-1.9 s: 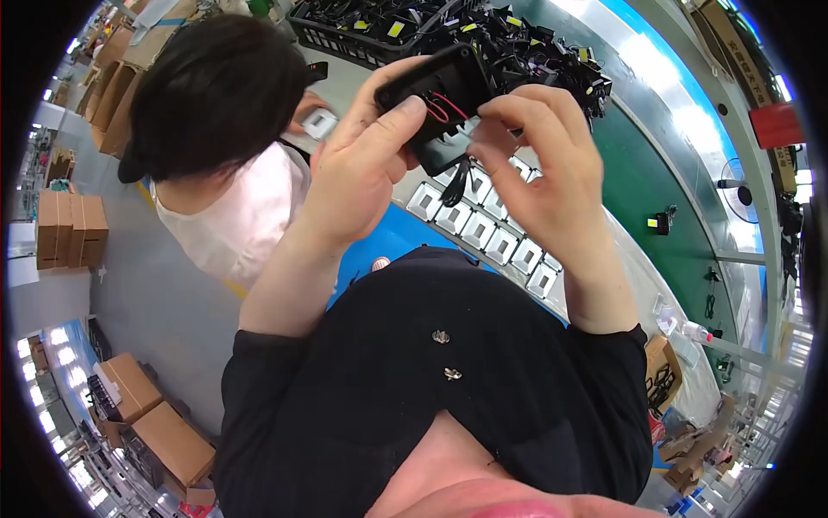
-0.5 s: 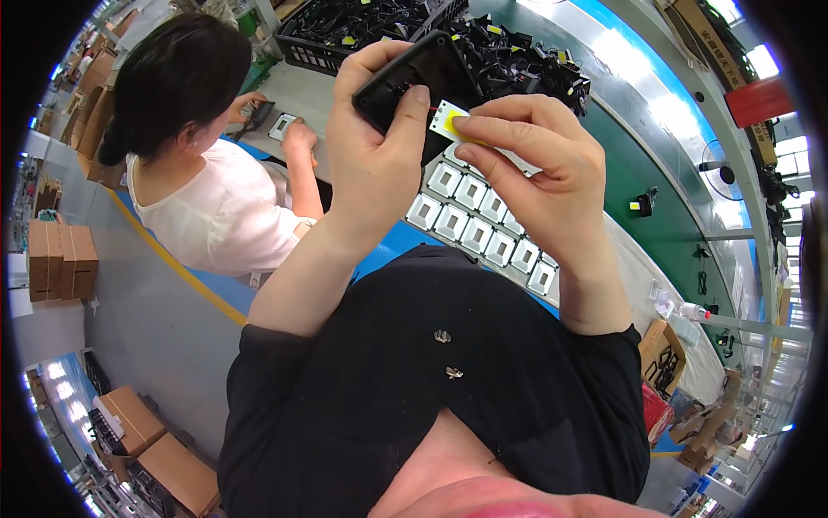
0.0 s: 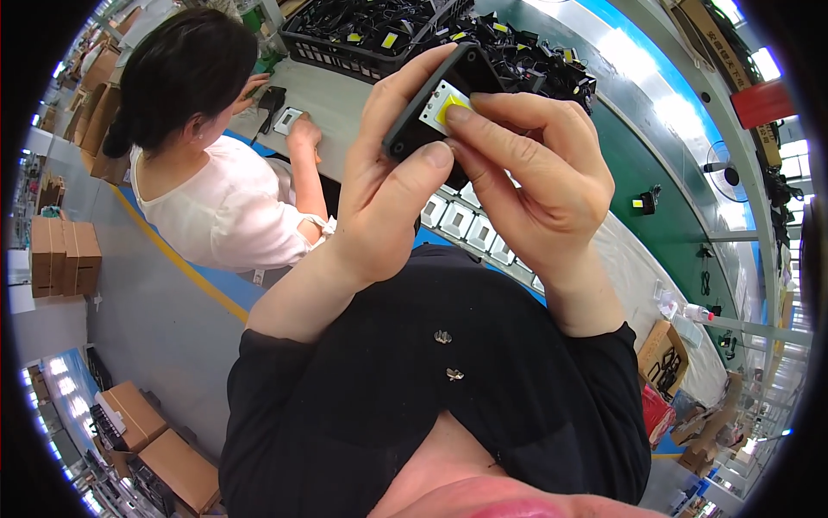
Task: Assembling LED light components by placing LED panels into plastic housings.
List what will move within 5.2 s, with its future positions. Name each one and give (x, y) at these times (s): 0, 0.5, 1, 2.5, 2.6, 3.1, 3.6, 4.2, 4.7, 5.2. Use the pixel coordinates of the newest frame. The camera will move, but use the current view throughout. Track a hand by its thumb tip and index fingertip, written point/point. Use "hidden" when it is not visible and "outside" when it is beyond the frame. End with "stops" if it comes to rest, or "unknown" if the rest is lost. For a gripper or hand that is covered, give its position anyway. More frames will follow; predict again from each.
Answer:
black lamp housing with wired LED panel: (442, 106) (450, 128) (471, 140) (474, 152) (467, 147) (425, 37) hidden hidden hidden hidden
black lamp housing with wired LED panel: (646, 202) (646, 202) (646, 202) (646, 202) (646, 202) (646, 202) (646, 202) (680, 183) (647, 152) (491, 132)
left hand: (435, 148)/(435, 60) (439, 177)/(436, 71) (461, 191)/(450, 78) (467, 162)/(433, 120) (464, 157)/(429, 120) (402, 215)/(403, 182) (396, 214)/(397, 195) (476, 230)/(476, 219) (557, 140)/(544, 123) (487, 133)/(493, 103)
right hand: (463, 146)/(463, 115) (462, 185)/(463, 147) (485, 175)/(482, 152) (489, 154)/(482, 146) (485, 143)/(483, 138) (439, 32)/(431, 38) (537, 131)/(542, 126) (625, 188)/(621, 191) (634, 155)/(621, 142) (551, 170)/(566, 135)

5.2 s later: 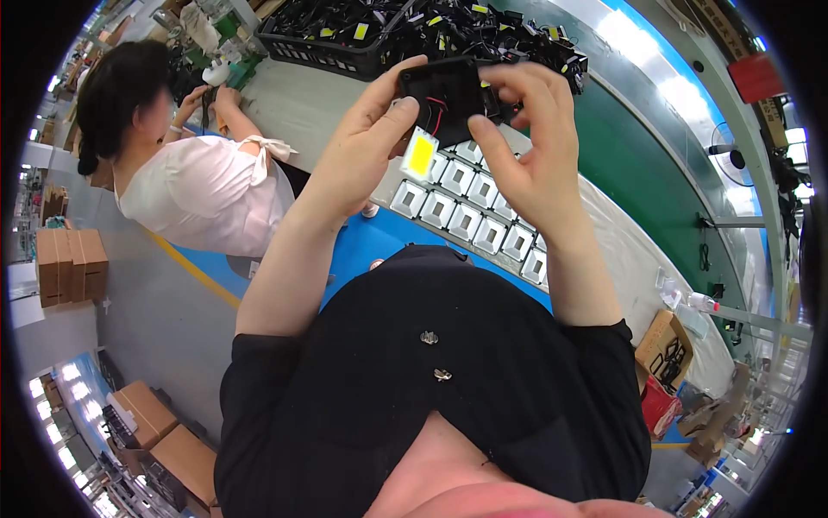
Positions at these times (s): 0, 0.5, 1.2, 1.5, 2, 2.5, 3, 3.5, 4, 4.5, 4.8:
black lamp housing with wired LED panel: (441, 101) (348, 146) (298, 138) (314, 102) (305, 80) (251, 105) (223, 112) (203, 31) outside (361, 104) outside
left hand: (408, 92)/(421, 64) (352, 140)/(367, 111) (293, 112)/(343, 90) (358, 111)/(359, 83) (370, 89)/(367, 70) (323, 97)/(364, 64) (251, 101)/(336, 57) (276, 79)/(279, 21) (340, 31)/outside (366, 151)/(361, 100) (300, 154)/(299, 121)
right hand: (483, 121)/(491, 78) (391, 107)/(391, 91) (419, 116)/(407, 90) (429, 123)/(416, 92) (446, 109)/(440, 91) (415, 135)/(383, 101) (383, 143)/(342, 112) (334, 90)/(295, 60) (370, 39)/(362, 36) (394, 131)/(411, 152) outside

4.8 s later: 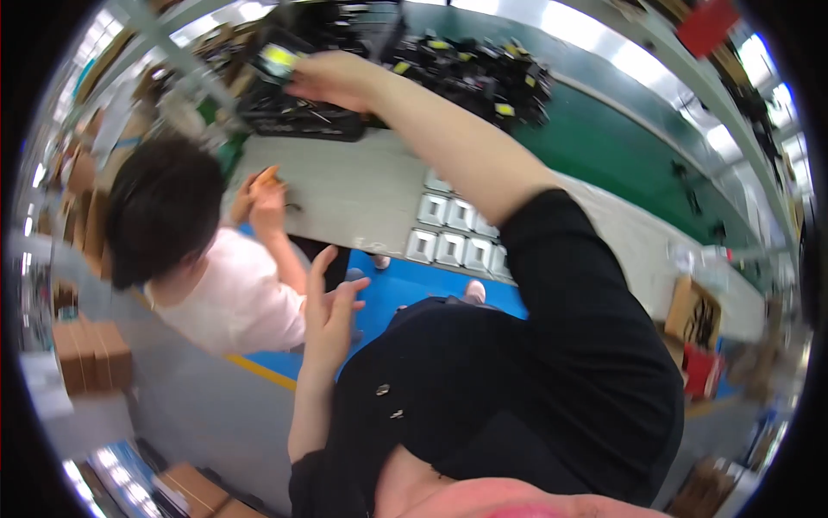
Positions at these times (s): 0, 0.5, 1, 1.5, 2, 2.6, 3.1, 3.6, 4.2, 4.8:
black lamp housing with wired LED panel: hidden (536, 91) (536, 86) (626, 140) (423, 139) (391, 210) (409, 227) (380, 223) (378, 250) (384, 272)
left hand: (348, 283)/(331, 249) (392, 287)/(390, 270) (447, 263)/(441, 251) (470, 227)/(471, 219) (396, 136)/(441, 125) (381, 262)/(363, 187) (351, 219)/(402, 202) (337, 226)/(367, 191) (385, 238)/(372, 208) (404, 303)/(379, 223)
right hand: (292, 61)/(288, 72) (531, 121)/(535, 116) (538, 95)/(538, 103) (630, 113)/(623, 112) (535, 237)/(521, 207) (429, 207)/(413, 162) (414, 193)/(392, 174) (444, 255)/(436, 232) (451, 258)/(433, 251) (420, 274)/(398, 274)

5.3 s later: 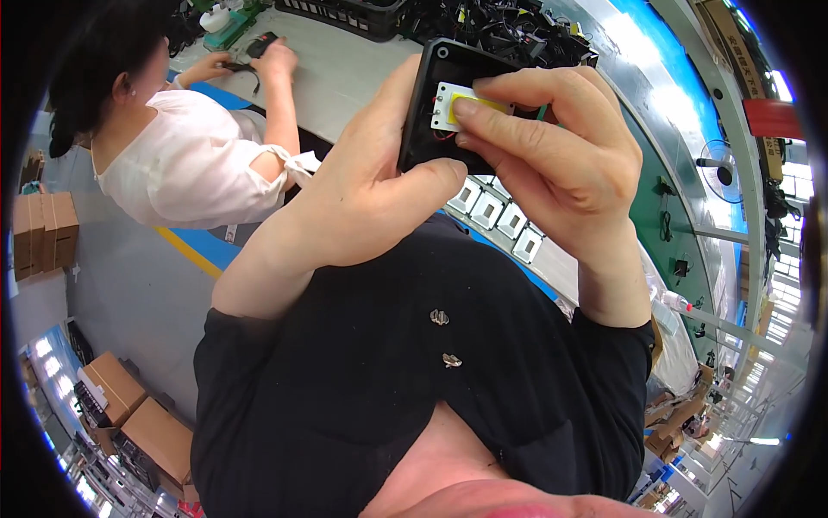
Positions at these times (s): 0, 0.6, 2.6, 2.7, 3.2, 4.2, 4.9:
black lamp housing with wired LED panel: (463, 109) (419, 178) (624, 199) (614, 195) outside hidden hidden
black lamp housing with wired LED panel: (661, 185) (661, 185) (661, 185) (661, 185) (661, 185) (606, 112) (652, 195)
left hand: (450, 168)/(471, 71) (393, 201)/(411, 122) (617, 210)/(640, 146) (613, 215)/(627, 139) (509, 241)/(516, 192) (555, 215)/(550, 201) (636, 228)/(664, 183)
right hand: (483, 142)/(472, 107) (448, 200)/(407, 181) (636, 194)/(625, 174) (629, 186)/(614, 173) outside (608, 171)/(605, 168) (732, 253)/(726, 241)

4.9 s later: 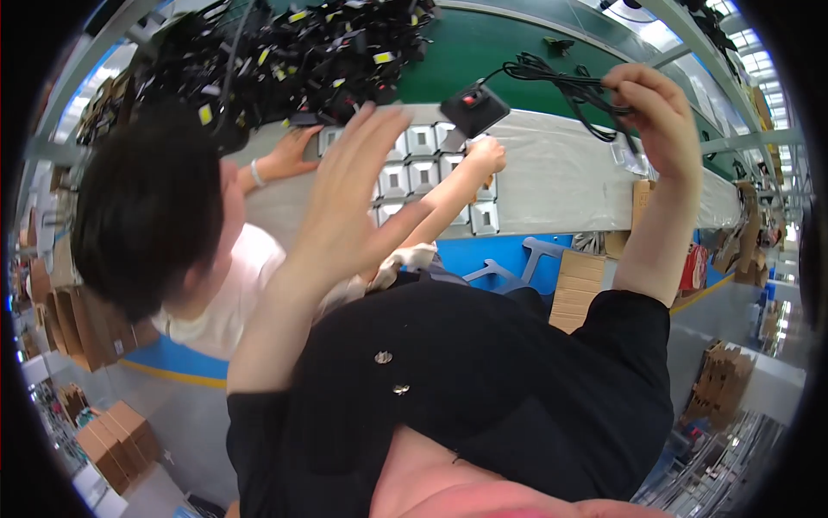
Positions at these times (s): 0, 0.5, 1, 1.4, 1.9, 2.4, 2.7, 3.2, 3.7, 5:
black lamp housing with wired LED panel: (475, 110) (444, 246) (484, 252) (505, 205) (530, 176) (544, 157) (549, 162) (550, 152) (531, 146) (547, 167)
left hand: (418, 200)/(406, 125) (351, 317)/(406, 238) (436, 297)/(529, 294) (500, 209)/(556, 216) (577, 191)/(569, 175) (606, 203)/(590, 163) (595, 185)/(580, 162) (600, 184)/(588, 154) (579, 165)/(566, 150) (586, 224)/(584, 174)
right hand: (628, 84)/(609, 77) (667, 207)/(638, 190) (544, 388)/(558, 378) (620, 274)/(628, 273) (639, 201)/(636, 199) (628, 187)/(630, 170) (628, 193)/(627, 180) (633, 188)/(631, 174) (616, 178)/(616, 166) (593, 204)/(595, 192)

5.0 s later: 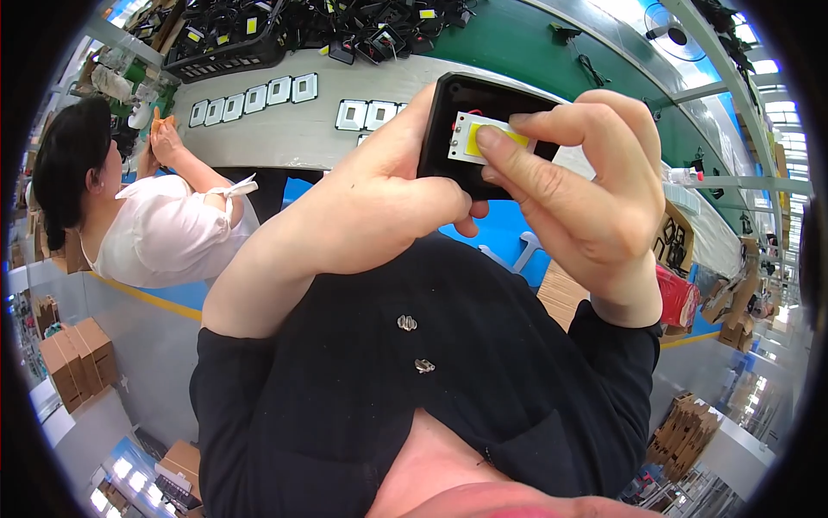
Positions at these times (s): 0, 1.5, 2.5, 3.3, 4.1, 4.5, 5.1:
black lamp housing with wired LED panel: (489, 136) (512, 124) (533, 146) (510, 137) outside hidden hidden
black lamp housing with wired LED panel: (564, 34) (564, 34) (564, 34) (564, 34) (564, 34) (564, 34) outside
left hand: (473, 198)/(497, 116) (510, 123)/(512, 107) (518, 207)/(533, 136) (494, 136)/(497, 96) outside (313, 62)/(314, 49) (336, 128)/(335, 121)
right hand: (513, 174)/(495, 134) (559, 159)/(562, 138) (562, 186)/(540, 143) (511, 129)/(502, 126) (483, 154)/(481, 138) (531, 101)/(547, 92) (554, 77)/(555, 76)

